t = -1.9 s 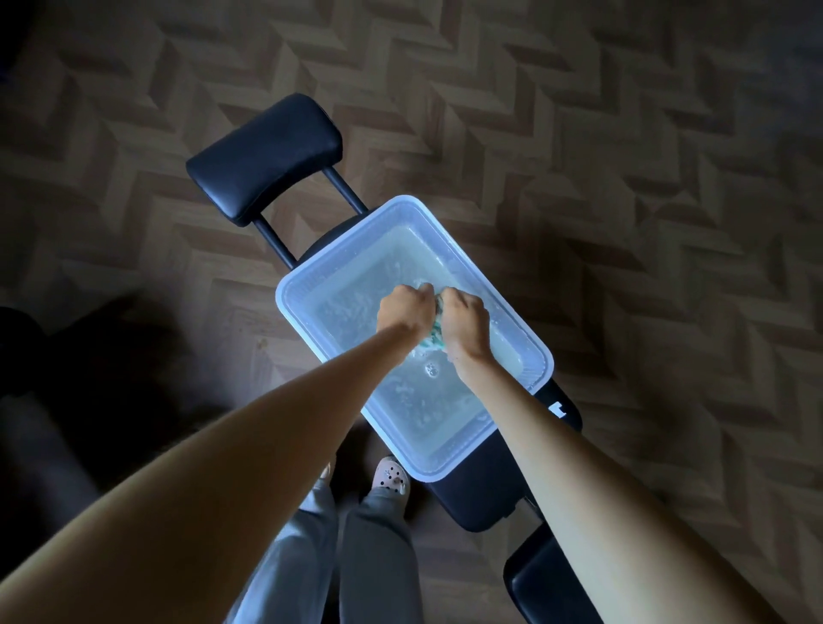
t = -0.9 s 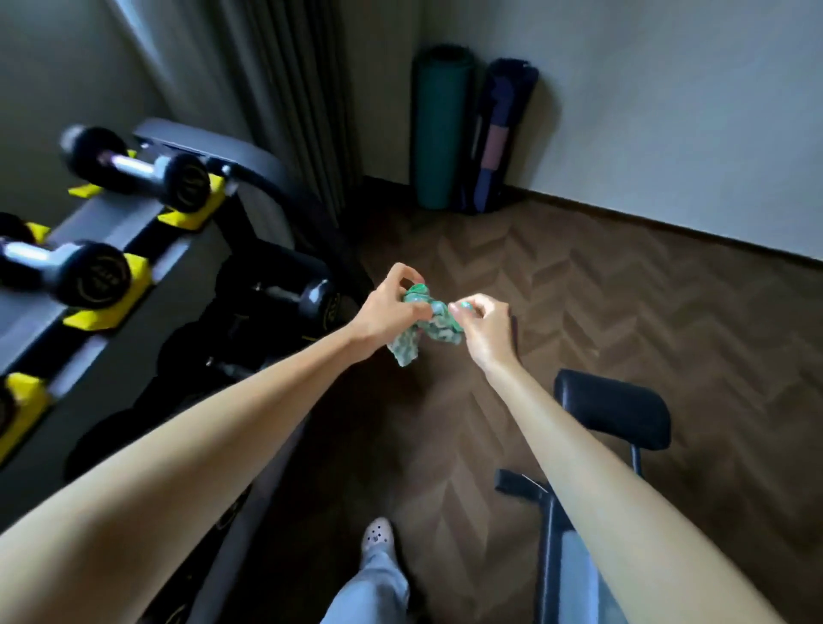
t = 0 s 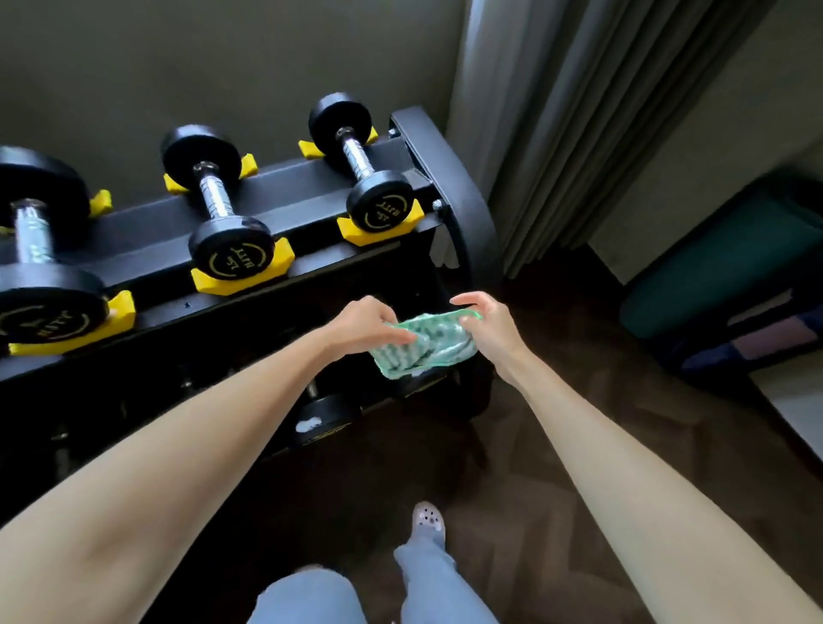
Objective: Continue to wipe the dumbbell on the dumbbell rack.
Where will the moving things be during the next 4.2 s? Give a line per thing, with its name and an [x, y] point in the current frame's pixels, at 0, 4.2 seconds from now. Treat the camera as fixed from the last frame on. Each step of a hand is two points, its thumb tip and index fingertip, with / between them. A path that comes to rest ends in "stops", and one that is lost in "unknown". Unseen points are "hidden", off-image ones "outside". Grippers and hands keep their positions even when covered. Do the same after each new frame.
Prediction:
left hand: [418, 335]/[397, 343] [388, 345]/[393, 337]
right hand: [468, 323]/[451, 303] [468, 346]/[460, 343]

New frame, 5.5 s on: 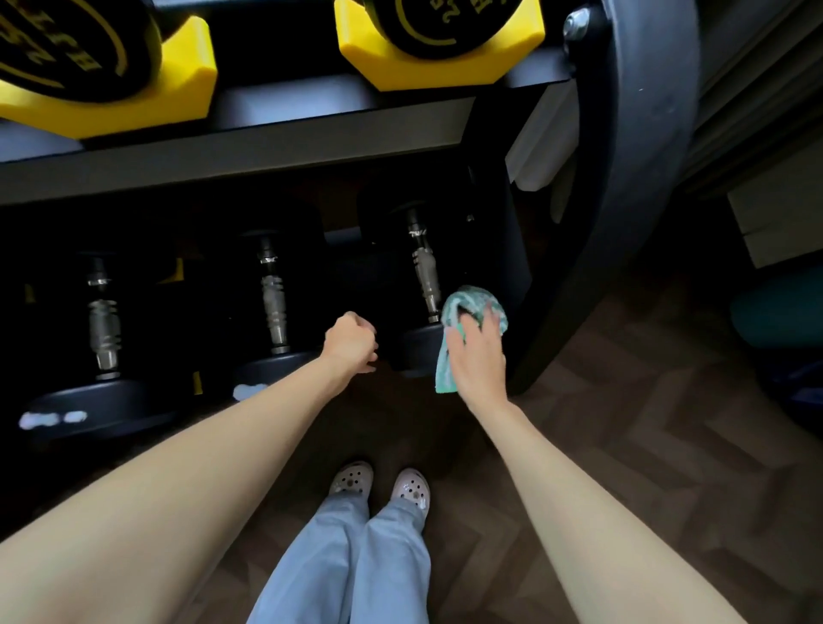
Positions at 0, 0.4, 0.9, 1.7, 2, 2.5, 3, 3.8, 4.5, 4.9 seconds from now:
green and white patterned towel: [465, 324] [420, 334] [487, 262] [431, 251] [416, 287] [424, 274] [437, 300] [448, 233] [430, 307] [403, 240]
left hand: [358, 336]/[376, 334] [350, 335]/[356, 329] [381, 331]/[401, 320] [392, 325]/[403, 327] [379, 332]/[401, 326] [400, 307]/[401, 270] [413, 279]/[433, 266] [379, 333]/[397, 325] [379, 331]/[393, 335] [375, 340]/[393, 336]
right hand: [457, 323]/[456, 312] [433, 320]/[427, 335] [502, 257]/[493, 248] [438, 270]/[422, 253] [426, 294]/[412, 297] [454, 250]/[423, 259] [456, 273]/[423, 276] [457, 246]/[449, 239] [448, 307]/[443, 327] [427, 247]/[408, 247]

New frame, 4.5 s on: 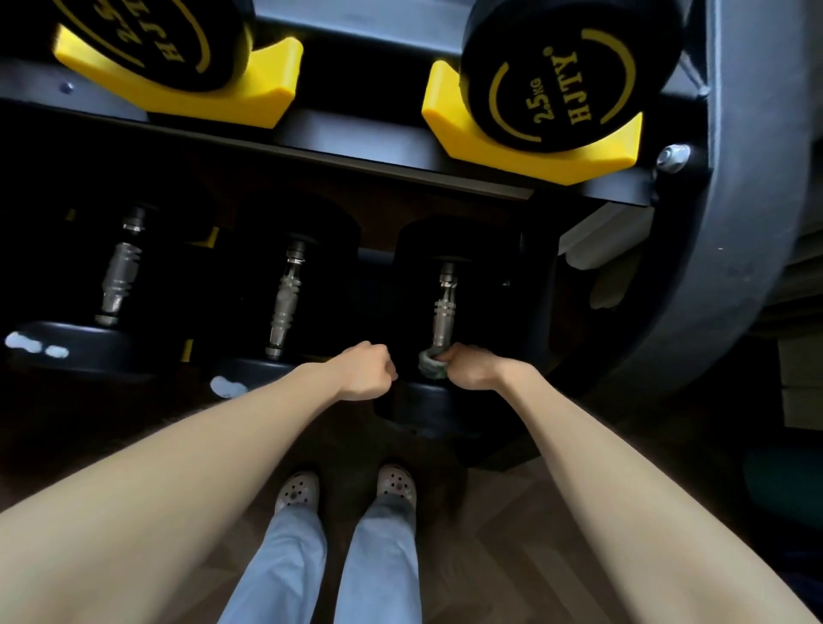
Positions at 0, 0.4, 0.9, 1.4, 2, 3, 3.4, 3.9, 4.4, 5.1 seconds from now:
green and white patterned towel: [433, 364] [430, 288] [440, 350] [460, 374] [380, 377] [272, 381] [236, 376] [306, 411] [276, 405] [264, 398]
left hand: [373, 373]/[386, 379] [366, 379]/[386, 379] [365, 380]/[390, 374] [353, 391]/[389, 372] [220, 322]/[264, 318] [125, 350]/[166, 330] [117, 356]/[158, 333] [145, 365]/[187, 340] [216, 381]/[239, 390] [296, 347]/[264, 352]
right hand: [451, 371]/[439, 388] [451, 304]/[433, 296] [430, 365]/[411, 363] [485, 376]/[447, 374] [399, 375]/[377, 352] [244, 398]/[258, 368] [201, 409]/[208, 381] [294, 443]/[302, 413] [292, 409]/[300, 365] [285, 424]/[268, 379]

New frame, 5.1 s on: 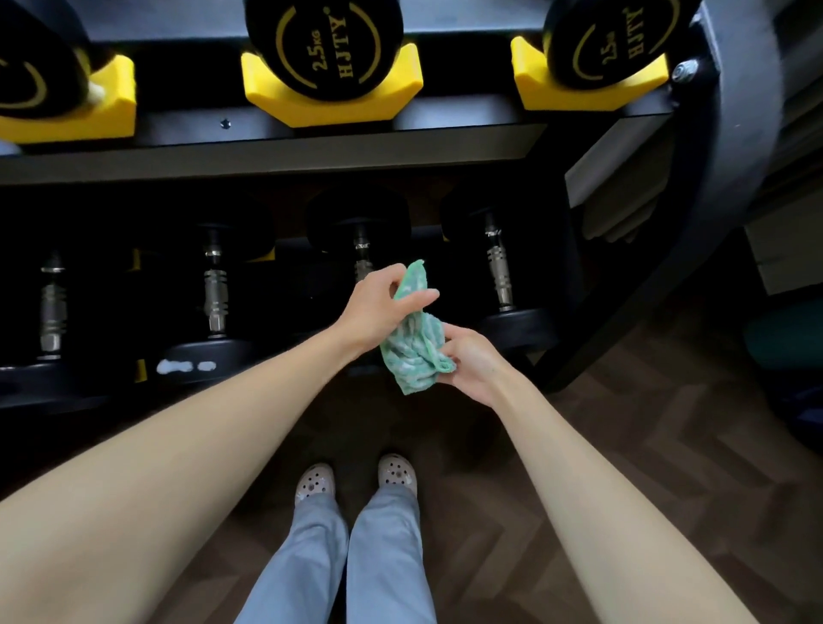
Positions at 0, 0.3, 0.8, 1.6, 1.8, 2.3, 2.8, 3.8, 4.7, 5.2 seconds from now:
green and white patterned towel: [414, 340] [417, 341] [429, 338] [437, 344] [424, 344] [424, 397] [435, 354] [359, 367] [391, 337] [396, 306]
left hand: [436, 288]/[409, 300] [442, 280]/[425, 302] [416, 324]/[410, 329] [327, 332]/[332, 310] [318, 333]/[323, 314] [317, 337]/[327, 319] [332, 300]/[341, 322] [313, 312]/[331, 325] [353, 320]/[363, 321] [369, 301]/[387, 278]
right hand: [431, 358]/[404, 328] [427, 317]/[398, 331] [449, 321]/[429, 307] [435, 341]/[448, 328] [420, 350]/[430, 332] [441, 397]/[433, 377] [434, 357]/[450, 352] [368, 373]/[359, 356] [410, 346]/[412, 313] [402, 319]/[388, 298]

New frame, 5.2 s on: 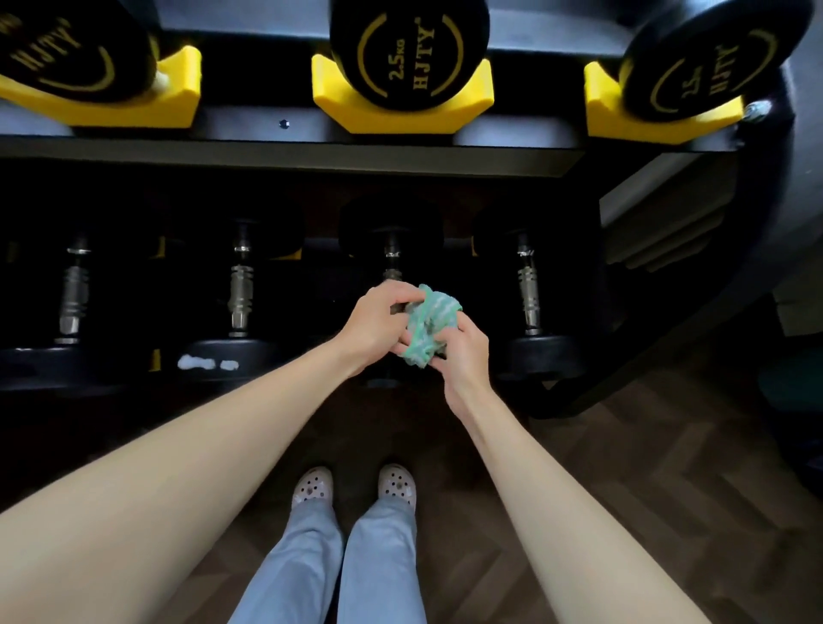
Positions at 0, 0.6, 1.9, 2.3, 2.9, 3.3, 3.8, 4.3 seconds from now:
green and white patterned towel: [431, 323] [454, 280] [425, 317] [431, 295] [429, 300] [420, 300] [395, 259] [386, 325]
left hand: [405, 316]/[424, 293] [349, 312]/[345, 309] [369, 326]/[358, 331] [359, 322]/[372, 314] [401, 309]/[401, 308] [401, 295]/[403, 297] [332, 317]/[352, 309] [338, 325]/[355, 321]
right hand: [436, 337]/[423, 314] [451, 283]/[458, 260] [418, 309]/[415, 310] [439, 298]/[424, 293] [439, 317]/[428, 276] [428, 313]/[410, 286] [399, 274]/[391, 248] [403, 329]/[386, 322]

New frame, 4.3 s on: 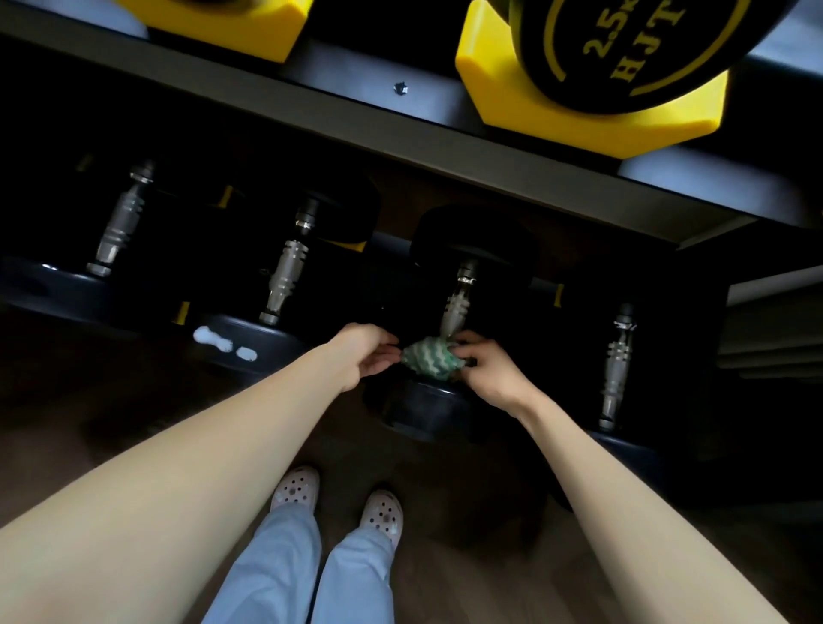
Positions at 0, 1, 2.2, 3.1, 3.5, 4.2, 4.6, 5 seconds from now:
green and white patterned towel: [433, 358] [445, 357] [462, 348] [402, 346] [328, 350] [276, 332] [191, 306] [163, 384]
left hand: [381, 341]/[401, 343] [378, 341]/[386, 348] [391, 340]/[395, 341] [289, 304]/[301, 303] [165, 296]/[180, 285] [161, 304]/[194, 300] [146, 295]/[170, 295] [116, 272]/[142, 279]
right hand: [451, 369]/[435, 354] [456, 373]/[445, 353] [469, 375]/[459, 341] [420, 363]/[396, 345] [324, 377]/[330, 347] [255, 366]/[280, 335] [185, 334]/[202, 305] [186, 387]/[170, 390]

